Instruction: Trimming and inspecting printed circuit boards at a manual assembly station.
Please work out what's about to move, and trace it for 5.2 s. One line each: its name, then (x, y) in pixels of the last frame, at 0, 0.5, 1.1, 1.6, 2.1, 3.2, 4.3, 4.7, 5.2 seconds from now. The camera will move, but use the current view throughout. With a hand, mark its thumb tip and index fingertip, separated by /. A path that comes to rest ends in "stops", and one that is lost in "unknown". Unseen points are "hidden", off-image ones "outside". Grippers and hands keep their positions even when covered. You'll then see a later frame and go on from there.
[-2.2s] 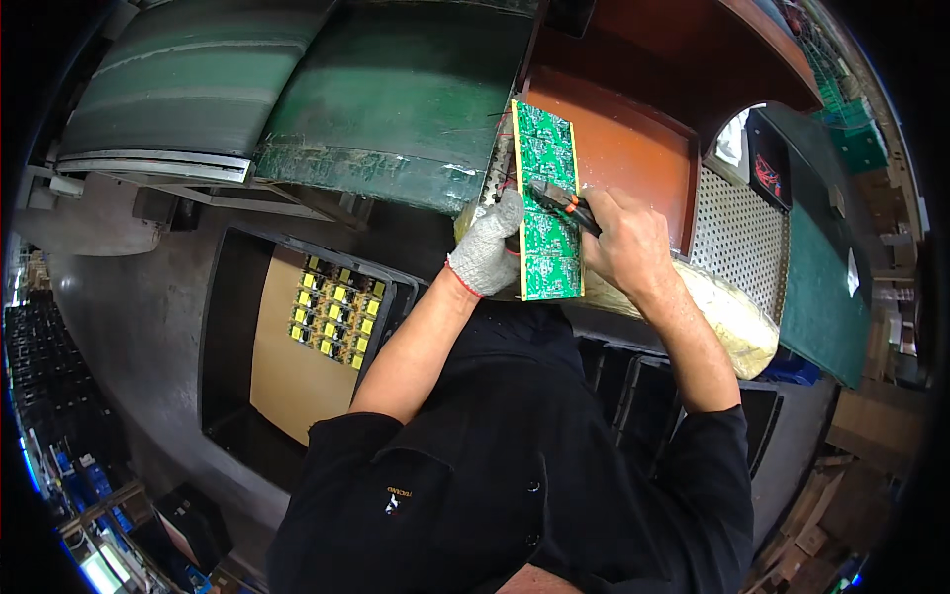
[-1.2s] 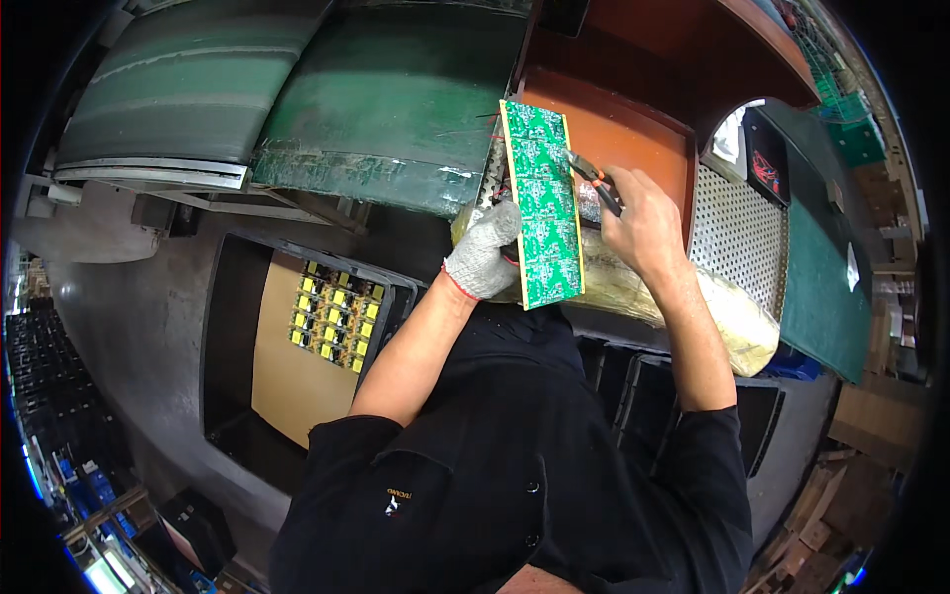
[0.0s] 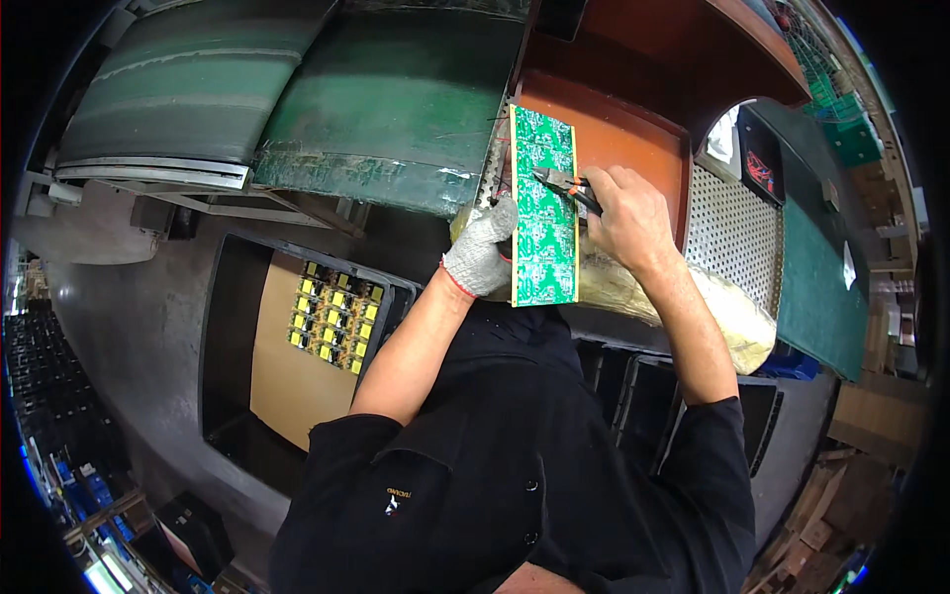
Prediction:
black and orange side cutters: (568, 187) (566, 190) (568, 184) (565, 179) (563, 179) (579, 156) (572, 174) (586, 164) (576, 165)
left hand: (520, 214)/(545, 186) (518, 214)/(544, 189) (521, 214)/(548, 191) (519, 216)/(545, 188) (522, 218)/(547, 193) (526, 221)/(551, 196) (537, 232)/(555, 204) (533, 229)/(552, 199) (529, 228)/(553, 196)
right hand: (601, 206)/(591, 172) (598, 212)/(588, 179) (597, 209)/(591, 177) (596, 198)/(589, 162) (592, 204)/(588, 178) (588, 183)/(589, 161) (588, 202)/(591, 197) (586, 201)/(588, 191) (597, 184)/(599, 164)

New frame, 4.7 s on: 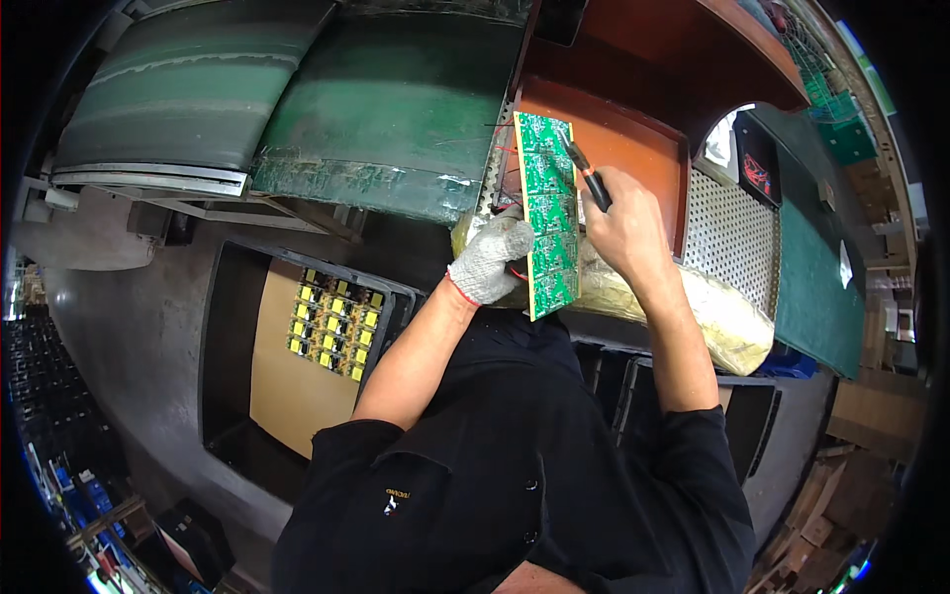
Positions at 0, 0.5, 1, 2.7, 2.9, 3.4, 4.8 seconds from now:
green circuit board panel with yellow components: (548, 214) (550, 214) (554, 217) (555, 217) (555, 219) (558, 219) (281, 303)
black and orange side cutters: (586, 169) (576, 170) (575, 168) (574, 144) (577, 142) (579, 143) (696, 144)
left hand: (535, 235)/(552, 204) (530, 234)/(554, 202) (534, 230)/(556, 202) (537, 238)/(560, 212) (535, 239)/(559, 211) (538, 240)/(559, 211) (301, 324)/(279, 286)
right hand: (587, 207)/(589, 196) (598, 190)/(599, 169) (595, 186)/(599, 173) (599, 167)/(598, 138) (601, 161)/(594, 125) (602, 158)/(596, 128) (683, 148)/(686, 139)

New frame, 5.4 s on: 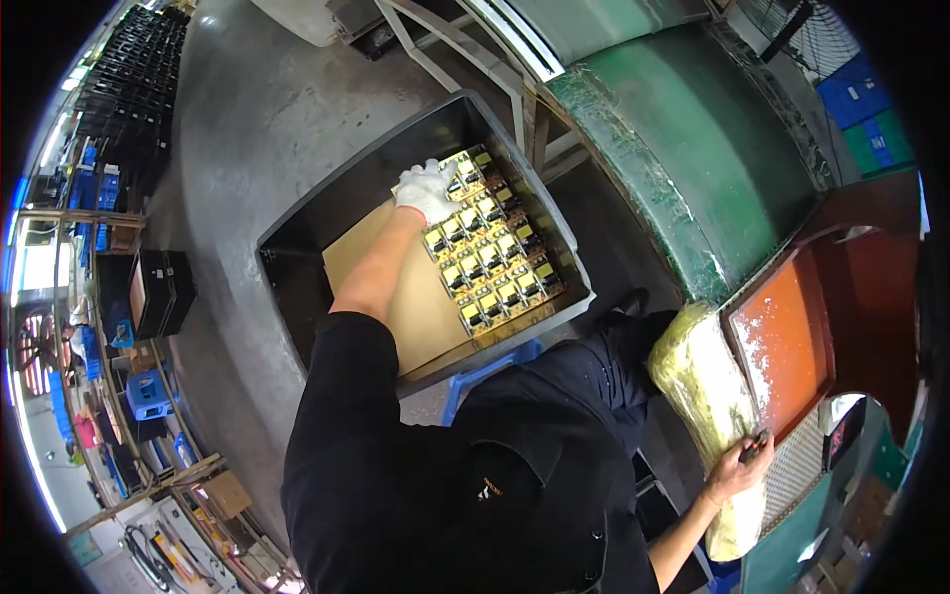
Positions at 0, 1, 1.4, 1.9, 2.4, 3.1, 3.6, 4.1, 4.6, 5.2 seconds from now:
black and orange side cutters: (754, 447) (752, 442) (756, 449) (769, 437) (753, 447) (824, 428) (834, 339) (829, 344) (823, 352) (818, 343)
left hand: (452, 203)/(447, 166) (485, 191)/(468, 169) (498, 182)/(480, 163) (659, 272)/(688, 236) (721, 375)/(753, 364) (731, 388)/(745, 355) (727, 375)/(742, 341) (707, 398)/(727, 361) (705, 378)/(730, 342) (719, 350)/(738, 330)
right hand: (751, 441)/(768, 432) (747, 441)/(767, 433) (754, 439)/(770, 431) (763, 432)/(777, 426) (749, 443)/(765, 436) (816, 417)/(819, 405) (825, 336)/(830, 326) (823, 345)/(825, 338) (808, 359)/(821, 348) (811, 361)/(821, 351)

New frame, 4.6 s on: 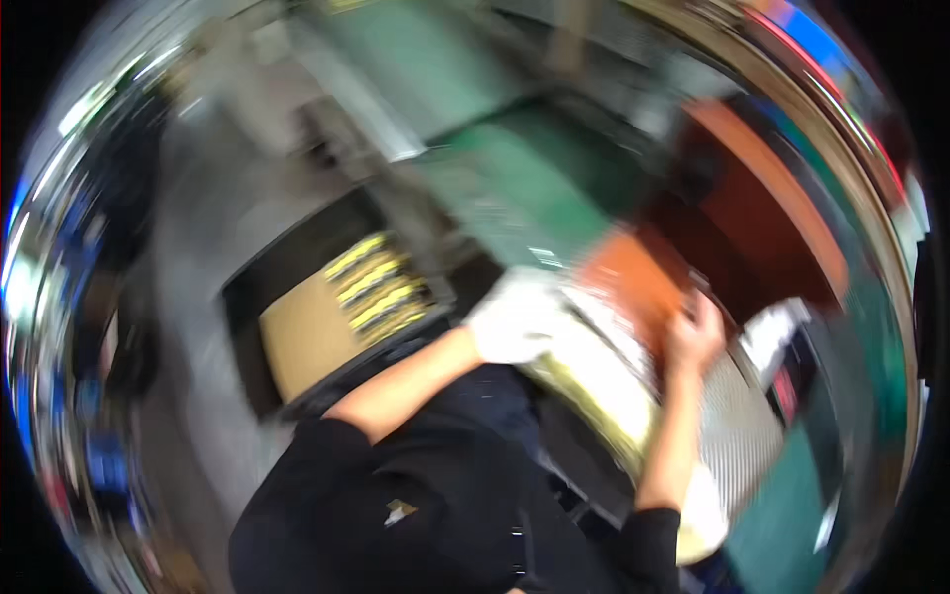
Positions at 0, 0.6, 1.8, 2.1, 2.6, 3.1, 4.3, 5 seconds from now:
black and orange side cutters: (695, 296) (676, 283) (718, 305) (719, 294) (730, 341) (707, 436) (689, 436) (670, 430)
left hand: (551, 340)/(563, 302) (561, 316)/(571, 293) (552, 311)/(565, 291) (551, 313)/(565, 290) (554, 311)/(565, 289) (549, 305)/(564, 281) (476, 217)/(529, 241) (402, 177)/(444, 182)
right hand: (682, 309)/(691, 294) (678, 303)/(685, 290) (714, 329)/(712, 332) (715, 317)/(714, 318) (722, 349)/(731, 346) (698, 433)/(712, 431) (682, 428)/(693, 428) (663, 425)/(676, 420)

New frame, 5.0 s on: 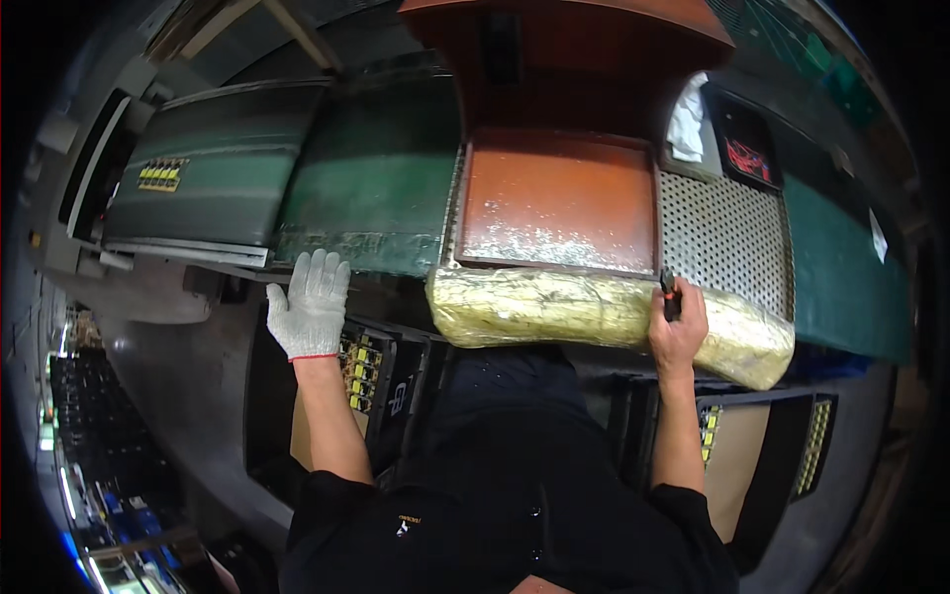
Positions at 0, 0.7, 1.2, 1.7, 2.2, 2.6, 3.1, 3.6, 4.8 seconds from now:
black and orange side cutters: (669, 294) (648, 297) (659, 302) (658, 297) (667, 313) (675, 336) (651, 317) (643, 316) (551, 354)
left hand: (270, 287)/(303, 257) (321, 189)/(317, 182) (414, 129)/(419, 117) (418, 201)/(403, 170) (339, 167)/(314, 162) (361, 109)/(337, 106) (459, 78)/(459, 70) (375, 123)/(399, 112) (434, 353)/(452, 363)
right hand: (659, 295)/(668, 281) (642, 299)/(649, 277) (650, 300)/(656, 280) (650, 297)/(656, 276) (661, 313)/(665, 288) (666, 330)/(672, 311) (649, 326)/(650, 304) (637, 313)/(643, 292) (549, 371)/(556, 371)

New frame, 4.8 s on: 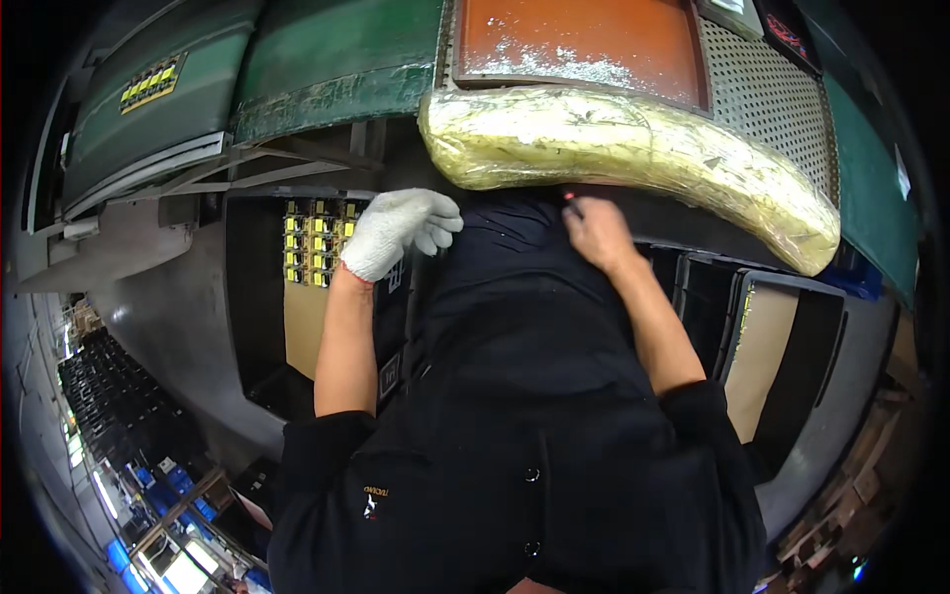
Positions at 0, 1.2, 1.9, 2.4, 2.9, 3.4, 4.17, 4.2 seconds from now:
black and orange side cutters: (572, 203) (651, 218) (715, 154) (721, 167) (696, 61) (641, 27) (633, 132) (631, 132)
green circuit board panel with yellow components: (151, 83) (151, 83) (177, 70) (194, 41) (350, 5) (581, 66) (505, 42) (506, 42)
left hand: (433, 196)/(457, 210) (223, 160)/(236, 145) (173, 58)/(174, 79) (193, 38)/(193, 46) (331, 5)/outside (524, 34)/(537, 27) (437, 27)/(504, 13) (439, 27)/(506, 14)
right hand: (571, 223)/(577, 224) (644, 224)/(638, 200) (699, 128)/(705, 119) (684, 118)/(685, 100) (668, 66)/(663, 68) (606, 60)/(597, 60) (651, 145)/(651, 127) (650, 148)/(649, 129)

